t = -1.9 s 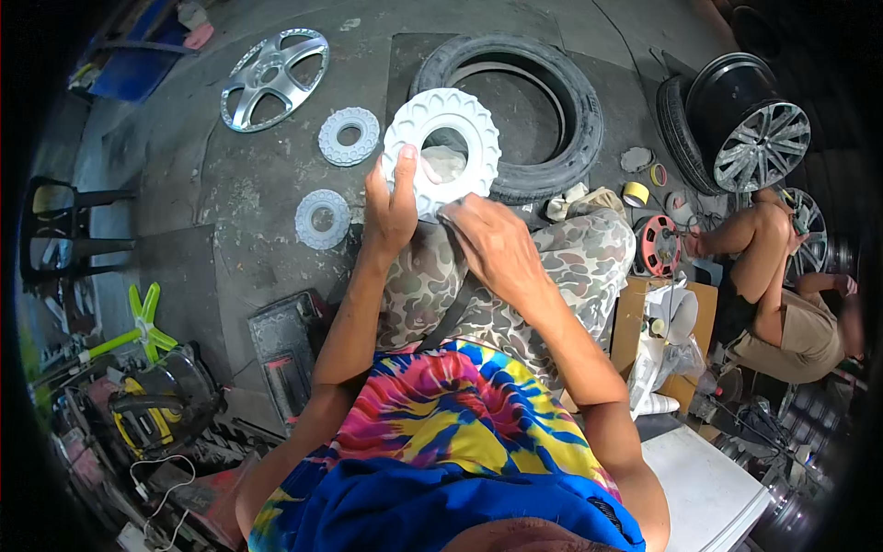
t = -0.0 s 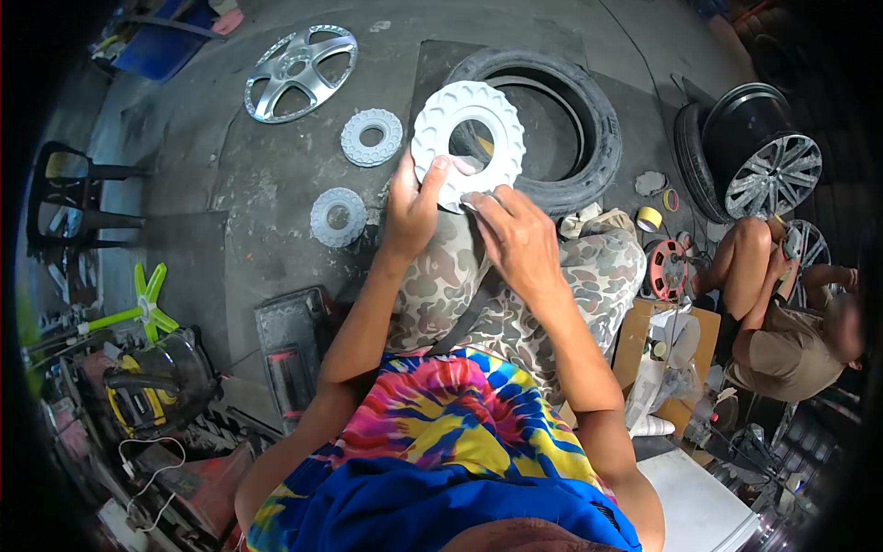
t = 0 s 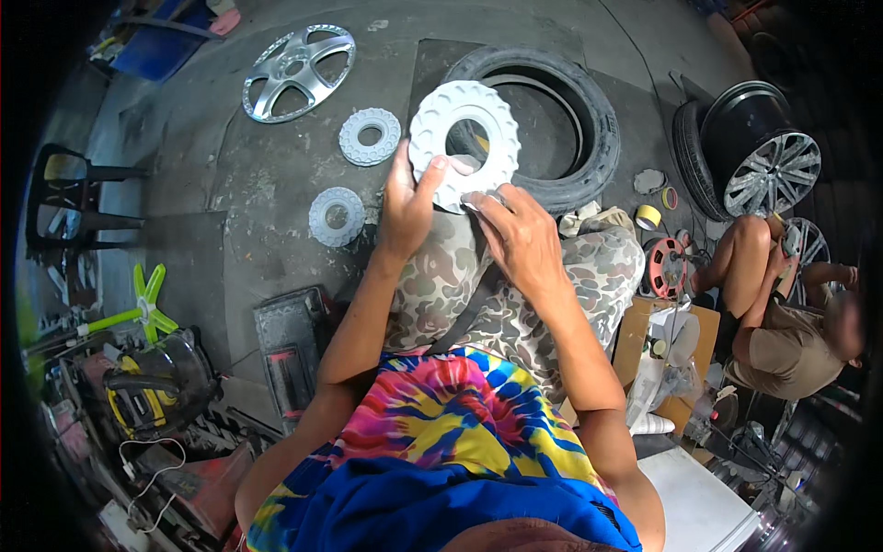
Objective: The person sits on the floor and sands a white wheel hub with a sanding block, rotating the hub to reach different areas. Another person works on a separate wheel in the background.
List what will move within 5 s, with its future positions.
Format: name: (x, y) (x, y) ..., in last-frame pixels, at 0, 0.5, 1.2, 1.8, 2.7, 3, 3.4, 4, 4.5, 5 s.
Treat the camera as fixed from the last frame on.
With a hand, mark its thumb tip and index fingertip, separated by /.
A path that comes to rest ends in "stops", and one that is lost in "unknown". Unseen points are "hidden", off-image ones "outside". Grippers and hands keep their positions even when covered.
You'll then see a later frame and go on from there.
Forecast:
white scalloped ring-shaped wheel hub cap: (464, 145) (462, 156) (459, 156) (456, 158) (460, 162) (459, 160) (465, 162) (444, 147) (443, 159) (459, 158)
small pale sanding block: (473, 204) (468, 211) (482, 232) (486, 224) (460, 226) (459, 226) (458, 221) (529, 218) (538, 225) (504, 222)
left hand: (426, 148)/(445, 149) (434, 153)/(459, 179) (429, 155)/(454, 179) (429, 152)/(455, 178) (437, 163)/(458, 160) (437, 158)/(461, 159) (440, 161)/(463, 160) (435, 161)/(457, 162) (430, 177)/(439, 169) (434, 163)/(447, 169)
right hand: (478, 217)/(474, 201) (466, 227)/(461, 214) (470, 231)/(466, 220) (478, 238)/(478, 226) (469, 236)/(464, 222) (468, 237)/(465, 224) (470, 228)/(467, 217) (507, 229)/(514, 215) (524, 232)/(532, 231) (495, 231)/(499, 219)

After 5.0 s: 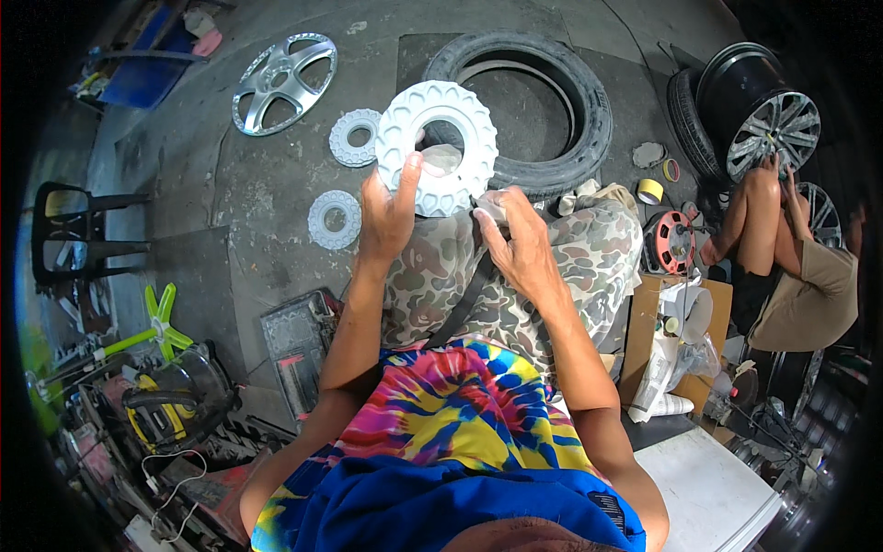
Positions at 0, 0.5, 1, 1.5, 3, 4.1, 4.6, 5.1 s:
small pale sanding block: (490, 207) (481, 208) (484, 215) (463, 219) (450, 214) (456, 206) (448, 212) (447, 217)
left hand: (411, 155)/(426, 160) (423, 166)/(428, 165) (402, 158)/(421, 161) (403, 159)/(416, 158) (406, 153)/(425, 156) (410, 162)/(419, 141) (410, 155)/(431, 170) (409, 157)/(430, 170)
right hand: (481, 217)/(484, 204) (478, 216)/(476, 199) (480, 222)/(472, 206) (458, 226)/(453, 209) (460, 226)/(446, 203) (469, 219)/(456, 192) (454, 221)/(444, 202) (451, 224)/(444, 206)

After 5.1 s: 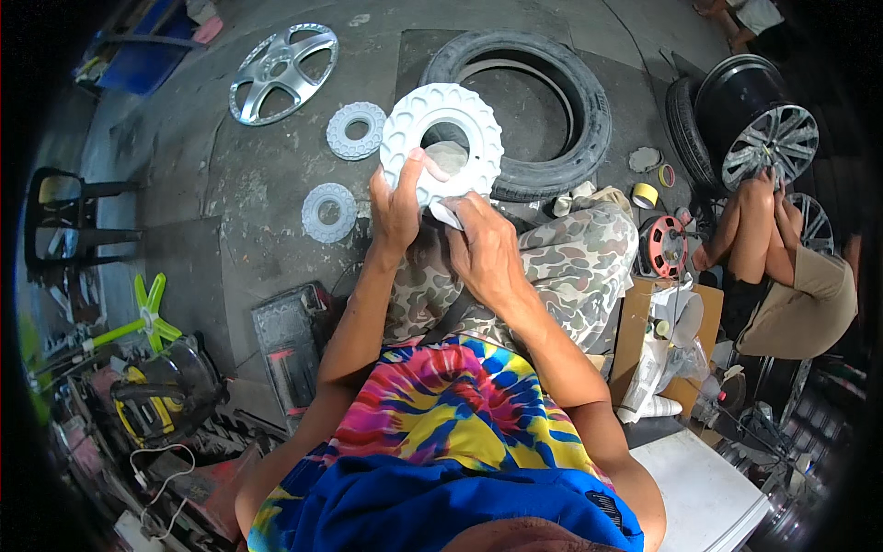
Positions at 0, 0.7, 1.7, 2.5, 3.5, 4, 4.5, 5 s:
small pale sanding block: (446, 214) (439, 210) (467, 205) (453, 218) (439, 218) (435, 216) (444, 200) (473, 222)
left hand: (409, 152)/(430, 166) (411, 165)/(408, 146) (390, 146)/(427, 163) (400, 150)/(433, 171) (393, 150)/(434, 167) (401, 159)/(431, 157) (388, 155)/(436, 164) (397, 147)/(432, 145)
right hand: (450, 221)/(443, 202) (456, 223)/(436, 195) (474, 218)/(463, 194) (468, 228)/(455, 204) (452, 227)/(438, 201) (447, 223)/(429, 196) (431, 203)/(424, 193) (472, 235)/(459, 208)

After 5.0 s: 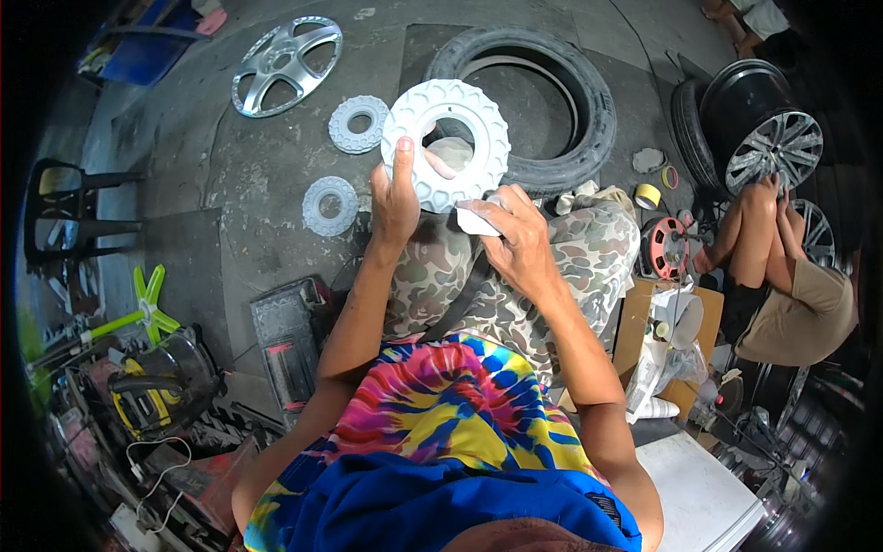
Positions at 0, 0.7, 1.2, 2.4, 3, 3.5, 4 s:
white scalloped ring-shaped wheel hub cap: (446, 145) (453, 147) (453, 149) (464, 161) stops
small pale sanding block: (477, 218) (458, 211) (443, 208) (447, 211) (467, 149) (451, 198) (466, 163)
left hand: (402, 140)/(437, 140) (413, 145)/(449, 170) (397, 148)/(436, 150) (388, 136)/(440, 161) (396, 141)/(441, 163) (415, 147)/(433, 153) (416, 151)/(428, 152)
right hand: (475, 231)/(463, 204) (456, 217)/(452, 199) (449, 221)/(435, 196) (458, 222)/(441, 190) (482, 168)/(475, 140) (462, 220)/(451, 191) (454, 161)/(457, 151)

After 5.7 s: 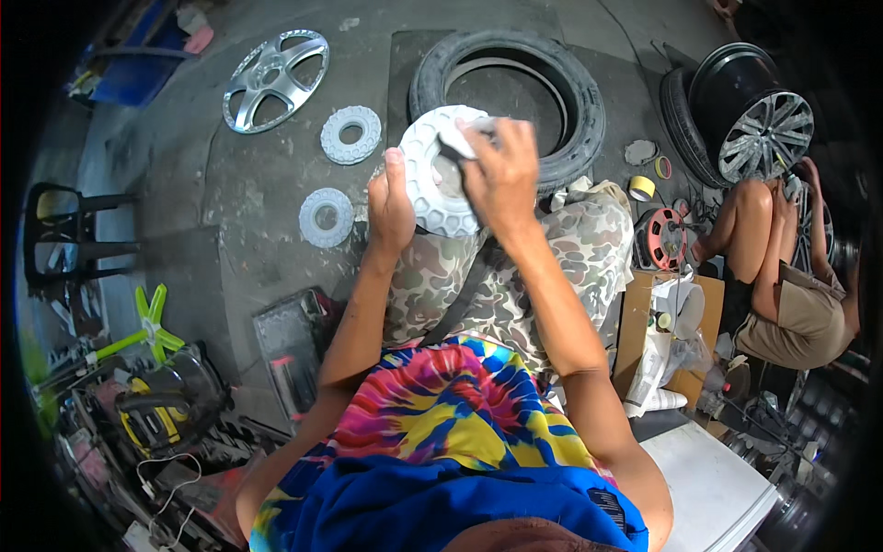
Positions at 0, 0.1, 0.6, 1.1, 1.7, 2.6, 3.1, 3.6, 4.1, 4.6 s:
white scalloped ring-shaped wheel hub cap: (453, 170) (454, 167) (451, 170) (450, 175) (449, 174) (487, 43) (437, 118) (414, 136) (420, 135) (421, 139)
small pale sanding block: (459, 141) (418, 179) (466, 218) (423, 151) (507, 200) (578, 111) (487, 168) (485, 169) (467, 196) (451, 209)
left hand: (386, 152)/(424, 159) (379, 151)/(424, 163) (372, 153)/(424, 167) (367, 156)/(420, 158) (398, 154)/(422, 153) (460, 44)/(497, 65) (409, 127)/(439, 130) (375, 126)/(410, 123) (355, 114)/(399, 145) (354, 124)/(402, 154)
right hand: (466, 160)/(461, 124) (433, 189)/(417, 156) (469, 234)/(457, 200) (425, 167)/(420, 136) (497, 212)/(496, 192) (563, 118)/(577, 109) (480, 184)/(476, 160) (485, 185)/(480, 161) (469, 211)/(463, 188) (461, 226)/(452, 206)

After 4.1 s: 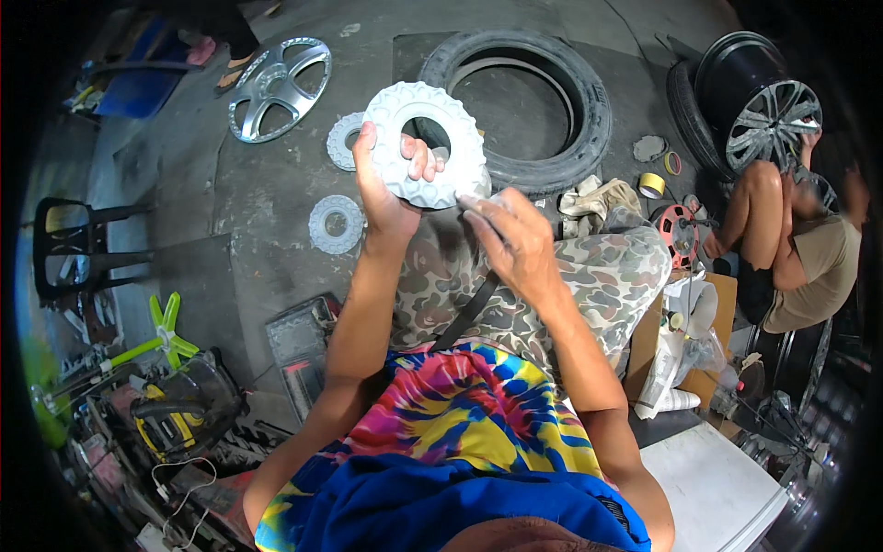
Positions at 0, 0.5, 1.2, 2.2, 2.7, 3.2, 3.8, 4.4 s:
small pale sanding block: (472, 203) (456, 217) (453, 224) (456, 224) (482, 210) (478, 212) (449, 238) (457, 233)
left hand: (356, 125)/(402, 154) (355, 135)/(405, 162) (354, 144)/(405, 168) (359, 155)/(413, 174) (357, 148)/(430, 138) (353, 148)/(422, 134) stops
right hand: (474, 218)/(467, 195) (467, 233)/(457, 214) (458, 239)/(452, 228) (466, 236)/(459, 221) (488, 222)/(480, 205) (476, 221)/(472, 209) (460, 246)/(453, 234) (474, 249)/(469, 227)

